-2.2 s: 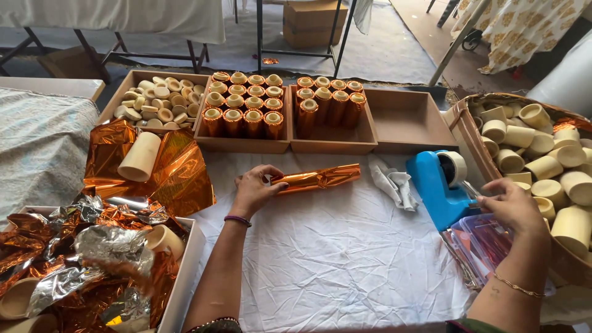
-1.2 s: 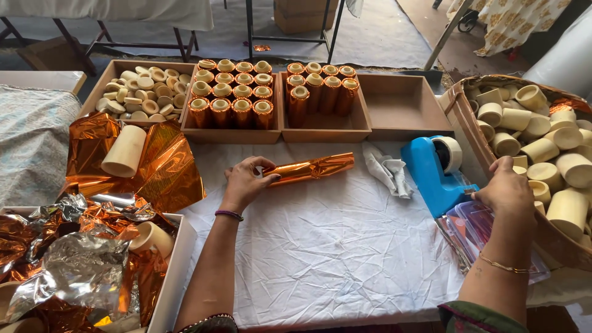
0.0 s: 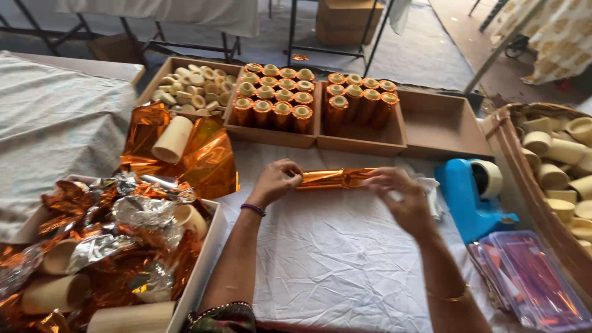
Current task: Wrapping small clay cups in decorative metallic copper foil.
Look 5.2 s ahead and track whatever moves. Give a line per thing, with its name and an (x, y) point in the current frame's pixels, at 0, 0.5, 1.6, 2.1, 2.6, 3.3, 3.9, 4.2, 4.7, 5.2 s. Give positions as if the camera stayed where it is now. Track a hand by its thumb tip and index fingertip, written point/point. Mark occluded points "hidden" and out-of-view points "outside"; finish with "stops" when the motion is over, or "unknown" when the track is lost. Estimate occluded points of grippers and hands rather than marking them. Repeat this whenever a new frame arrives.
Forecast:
copper foil-wrapped cup: (338, 179) (340, 179) (343, 180) (344, 179) (343, 177) (341, 175) (351, 143) (355, 174) (352, 184) (340, 196)
left hand: (300, 176)/(299, 176) (301, 181)/(303, 178) (304, 184)/(302, 176) (306, 184)/(304, 177) (305, 183)/(303, 176) (305, 178)/(306, 172) (325, 176)/(325, 160) (339, 197)/(342, 161) (346, 194)/(347, 169) (341, 189)/(342, 181)
right hand: (372, 187)/(372, 175) (326, 186)/(324, 183) (313, 185)/(331, 176) (312, 181)/(330, 181) (313, 182)/(328, 196) (303, 199)/(318, 195) (342, 187)/(348, 165) (339, 190)/(354, 165) (344, 187)/(352, 165) (339, 195)/(347, 167)

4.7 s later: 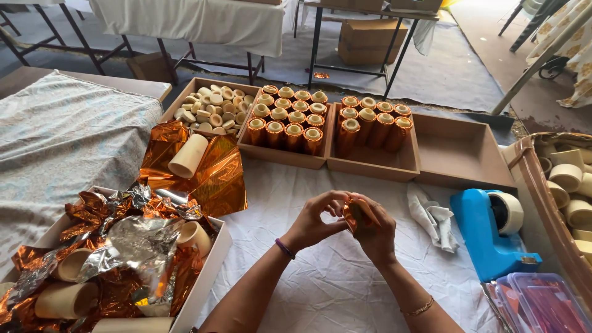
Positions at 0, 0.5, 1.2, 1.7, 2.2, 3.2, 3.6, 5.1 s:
copper foil-wrapped cup: (357, 215) (343, 226) (334, 216) (335, 223) stops
left hand: (350, 225)/(351, 199) (345, 219)/(346, 211) (341, 213)/(340, 199) (336, 210)/(344, 194) (334, 210)/(344, 199) (328, 209)/(338, 199) (334, 212)/(337, 197) (319, 188)/(314, 167)
right hand: (349, 216)/(358, 195) (344, 224)/(353, 197) (331, 233)/(343, 214) (334, 234)/(340, 211) (332, 237)/(337, 216) (330, 235)/(337, 223) (330, 235)/(336, 217) (335, 226)/(337, 217)

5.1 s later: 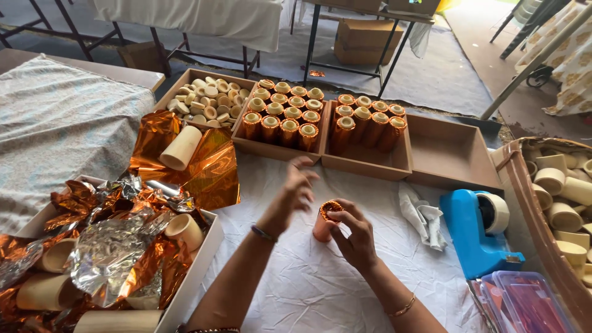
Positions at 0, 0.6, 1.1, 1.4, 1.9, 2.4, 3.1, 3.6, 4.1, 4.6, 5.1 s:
copper foil-wrapped cup: (327, 221) (330, 218) (331, 211) (329, 211) (331, 226) (335, 234) (333, 230) (335, 231) (333, 231) (337, 226) (365, 207)
small round beige lid: hidden hidden hidden hidden (292, 68) (336, 217) (336, 219) (340, 220) (339, 219) (346, 210) (383, 195)
left hand: (314, 183)/(309, 163) (211, 100)/(198, 82) (188, 115)/(187, 104) (185, 111)/(179, 109) (280, 70)/(285, 68) (336, 211)/(331, 205) (341, 208)/(344, 196) (339, 211)/(347, 204) (336, 209)/(346, 198) (329, 197)/(342, 194) (355, 230)/(360, 209)
right hand: (329, 222)/(331, 213) (319, 225)/(329, 214) (318, 221)/(328, 212) (315, 222)/(326, 214) (319, 228)/(335, 209) (323, 232)/(344, 205) (327, 229)/(341, 214) (326, 231)/(341, 201) (325, 236)/(341, 199) (334, 226)/(353, 195) (369, 207)/(381, 187)

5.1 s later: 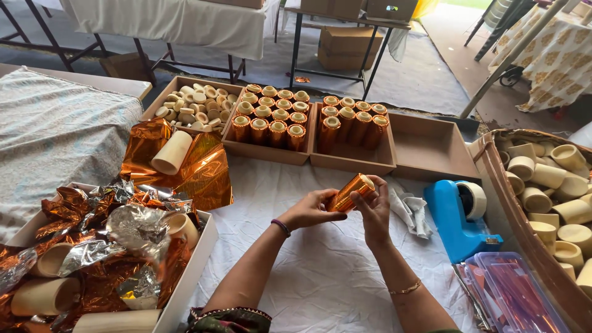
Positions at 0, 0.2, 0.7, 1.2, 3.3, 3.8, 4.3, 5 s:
copper foil-wrapped cup: (351, 194) (351, 200) (364, 147) (349, 135) stops
small round beige lid: (366, 182) (367, 186) (374, 134) (351, 122) stops
white wiping cloth: (410, 211) (410, 211) (410, 211) (410, 211) (410, 211) (410, 211) (410, 211) (400, 197)
left hand: (343, 218)/(347, 199) (339, 215)/(348, 194) (327, 188)/(336, 183) (333, 200)/(341, 188) (330, 214)/(343, 198) (335, 214)/(344, 201) (339, 210)/(346, 200) (334, 231)/(339, 196)
right hand: (354, 195)/(365, 176) (353, 203)/(358, 174) (365, 154)/(374, 132) (346, 140)/(358, 123) unknown

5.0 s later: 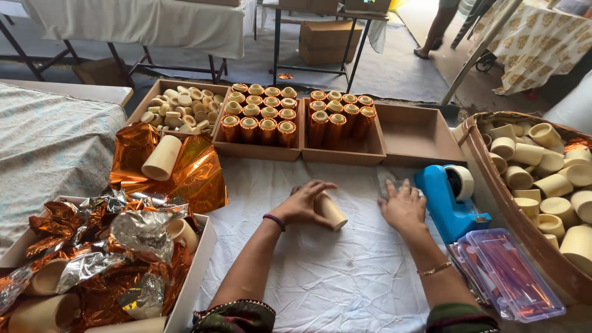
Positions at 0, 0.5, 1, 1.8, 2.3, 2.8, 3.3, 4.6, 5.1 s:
white wiping cloth: (391, 185) (323, 176) (329, 199) (324, 202) (323, 203) (333, 206) stops
plain beige cup: (329, 210) (313, 185) (319, 190) (316, 189) (314, 190) (318, 193) (319, 194) (321, 187) (318, 196)
left hand: (331, 222)/(334, 188) (315, 176)/(314, 178) (316, 174)/(319, 180) (307, 172)/(313, 183) (301, 169)/(308, 182) (301, 168)/(312, 181) (302, 168)/(317, 183) (310, 169)/(319, 185) (304, 172)/(318, 187)
right hand: (380, 198)/(385, 177) (330, 198)/(326, 179) (322, 214)/(324, 186) (323, 223)/(315, 185) (324, 221)/(315, 188) (322, 217)/(319, 184) (322, 218)/(321, 182) (328, 223)/(324, 186) (321, 223)/(320, 187)

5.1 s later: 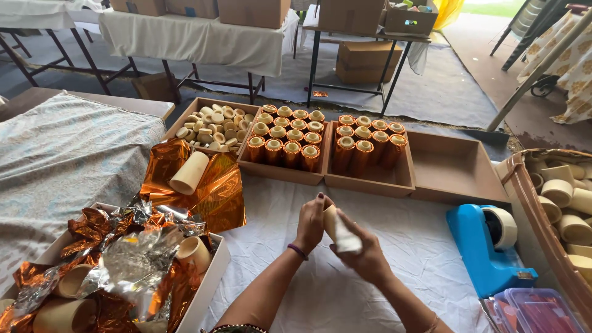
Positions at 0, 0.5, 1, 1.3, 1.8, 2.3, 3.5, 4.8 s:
white wiping cloth: (346, 236) (351, 235) (350, 236) (339, 227) (379, 212) (383, 213) (340, 232) (356, 225)
plain beige cup: (333, 221) (334, 221) (333, 223) (330, 212) (362, 222) (355, 214) (335, 212) (346, 207)
left hand: (320, 194)/(335, 211) (322, 191)/(335, 208) (319, 192)/(332, 207) (318, 188)/(332, 208) (370, 227)/(356, 205) (373, 230)/(358, 204) (318, 186)/(328, 197) (332, 197)/(337, 199)
right hand: (333, 251)/(335, 211) (335, 247)/(337, 208) (332, 244)/(333, 208) (336, 243)/(329, 209) (386, 205)/(363, 210) (376, 214)/(370, 213) (342, 233)/(350, 222) (356, 221)/(366, 215)

